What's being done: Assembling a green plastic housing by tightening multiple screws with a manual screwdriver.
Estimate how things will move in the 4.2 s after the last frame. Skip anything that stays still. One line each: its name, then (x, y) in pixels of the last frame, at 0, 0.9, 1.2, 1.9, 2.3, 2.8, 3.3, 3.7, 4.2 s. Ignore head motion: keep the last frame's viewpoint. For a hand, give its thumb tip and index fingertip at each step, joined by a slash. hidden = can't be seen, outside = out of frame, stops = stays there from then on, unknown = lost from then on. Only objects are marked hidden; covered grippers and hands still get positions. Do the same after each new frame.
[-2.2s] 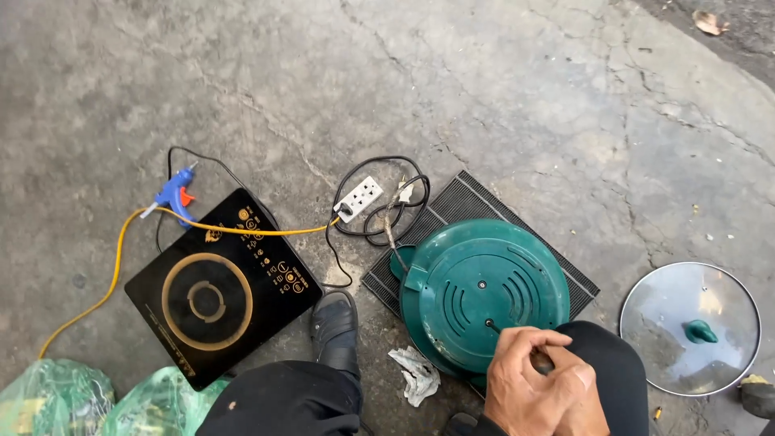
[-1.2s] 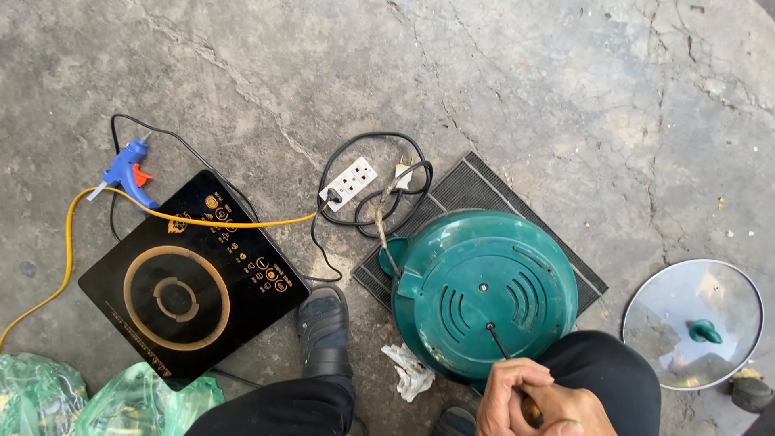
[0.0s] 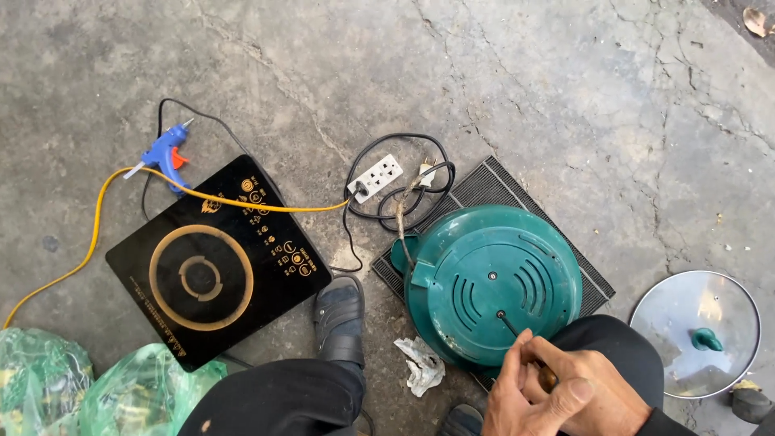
screwdriver with amber handle: (536, 362) (549, 367) (569, 356) (560, 350) (542, 351) (546, 333) (548, 341) (531, 360) (533, 360)
round green plastic cooker housing: (494, 286) (494, 286) (498, 294) (507, 282) (515, 277) stops
left hand: (580, 381)/(527, 334) (560, 348)/(560, 367) (458, 300)/(413, 280) (467, 275)/(420, 244) (467, 270)/(418, 243) stops
right hand: (529, 380)/(523, 357) (537, 366)/(539, 366) (571, 340)/(568, 360) (555, 328)/(551, 347) (536, 328)/(530, 350) (527, 337)/(534, 354) (526, 344)/(543, 366) (533, 328)/(528, 358) (518, 360)/(523, 364)

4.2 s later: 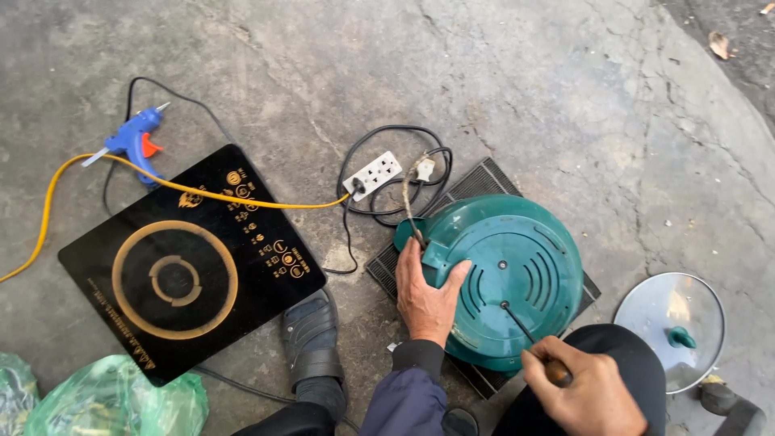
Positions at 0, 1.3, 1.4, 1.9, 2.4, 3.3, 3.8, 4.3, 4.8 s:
screwdriver with amber handle: (545, 358) (552, 339) (540, 348) (553, 353) (562, 347) (540, 344) (550, 345) (563, 354) (564, 342)
right hand: (531, 360)/(534, 363) (554, 330)/(559, 364) (548, 327)/(552, 362) (537, 362)/(546, 379) (565, 366)/(579, 370) (522, 332)/(522, 371) (581, 313)/(556, 347) (546, 348)/(549, 373) (565, 368)/(588, 371)

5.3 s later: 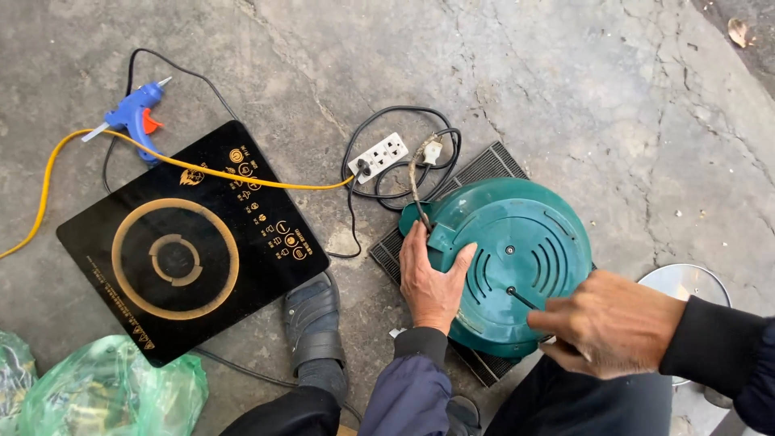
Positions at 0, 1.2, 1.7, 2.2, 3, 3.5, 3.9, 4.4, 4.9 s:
screwdriver with amber handle: (555, 323) (586, 347) (581, 350) (577, 327) (555, 337) (562, 342) (566, 346) (561, 350) (569, 333)
left hand: (474, 248)/(425, 223) (472, 248)/(421, 223) (473, 248)/(422, 222) (466, 257)/(416, 237) stops
right hand: (557, 339)/(558, 329) (583, 349)/(572, 337) (576, 351)/(568, 341) (580, 308)/(562, 308) (581, 319)/(558, 333) (573, 335)/(558, 358) (581, 351)/(574, 372) (558, 350)/(555, 378) (578, 331)/(569, 356)

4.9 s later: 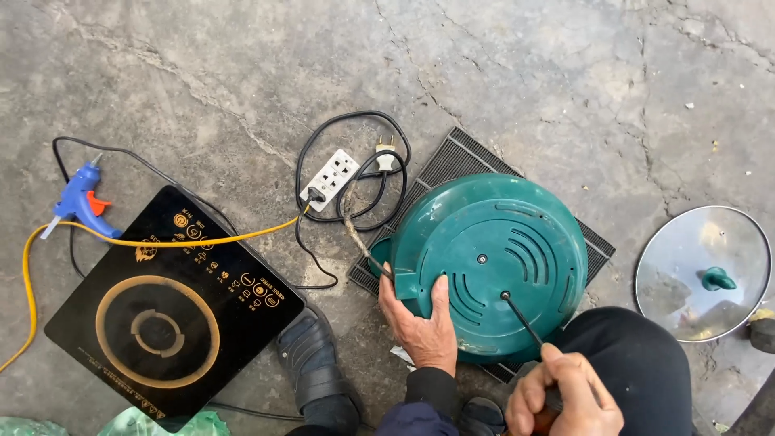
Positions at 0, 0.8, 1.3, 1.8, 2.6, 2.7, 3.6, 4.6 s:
screwdriver with amber handle: (549, 357) (590, 355) (584, 349) (566, 332) (581, 337) (580, 333) (578, 335) (564, 332)
right hand: (559, 353)/(550, 386) (582, 368)/(581, 349) (574, 362)/(572, 346) (573, 348)/(574, 346) (614, 364)/(576, 336) (612, 362)/(575, 334) (607, 363)/(572, 337) (571, 348)/(554, 336)

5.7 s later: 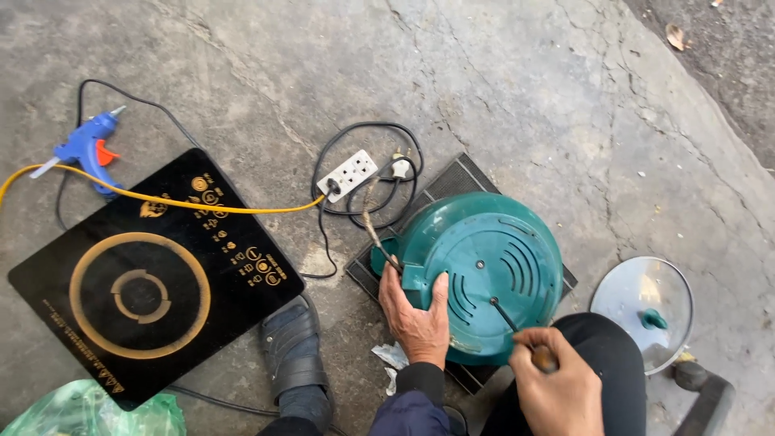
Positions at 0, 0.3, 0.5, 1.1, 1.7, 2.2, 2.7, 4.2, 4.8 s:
screwdriver with amber handle: (530, 344) (539, 358) (562, 354) (555, 345) (574, 350) (564, 356) (559, 355) (545, 353) (546, 353)
right hand: (522, 355)/(519, 350) (551, 380)/(533, 366) (570, 366)/(565, 362) (565, 358)/(555, 343) (572, 362)/(570, 352) (557, 366)/(560, 356) (552, 361)/(552, 348) (553, 335)/(542, 363) (531, 349)/(534, 374)

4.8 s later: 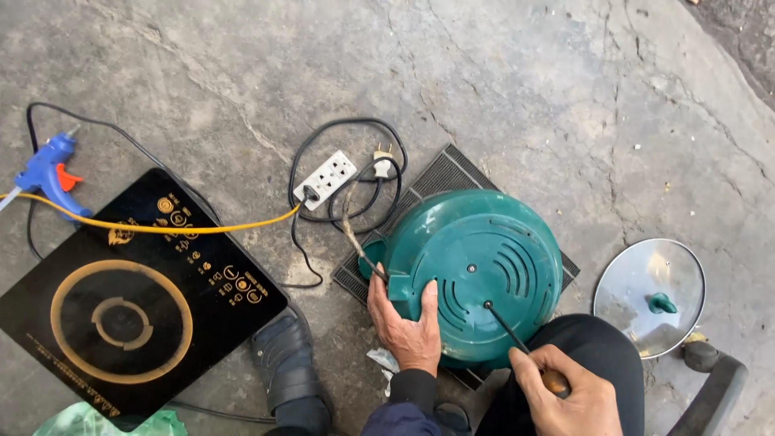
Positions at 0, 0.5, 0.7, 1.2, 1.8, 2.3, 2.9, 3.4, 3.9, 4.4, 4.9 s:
screwdriver with amber handle: (538, 366) (533, 382) (540, 371) (542, 371) (535, 356) (539, 343) (545, 348) (538, 332) (550, 358) (552, 361) (525, 373)
right hand: (522, 362)/(526, 387) (511, 377)/(520, 394) (519, 375)/(529, 390) (541, 388)/(554, 397) (536, 371)/(524, 350) (535, 350)/(521, 324) (545, 358)/(549, 359) (539, 354)/(525, 332) (547, 372)/(533, 355) (545, 372)/(534, 355) (528, 389)/(520, 368)

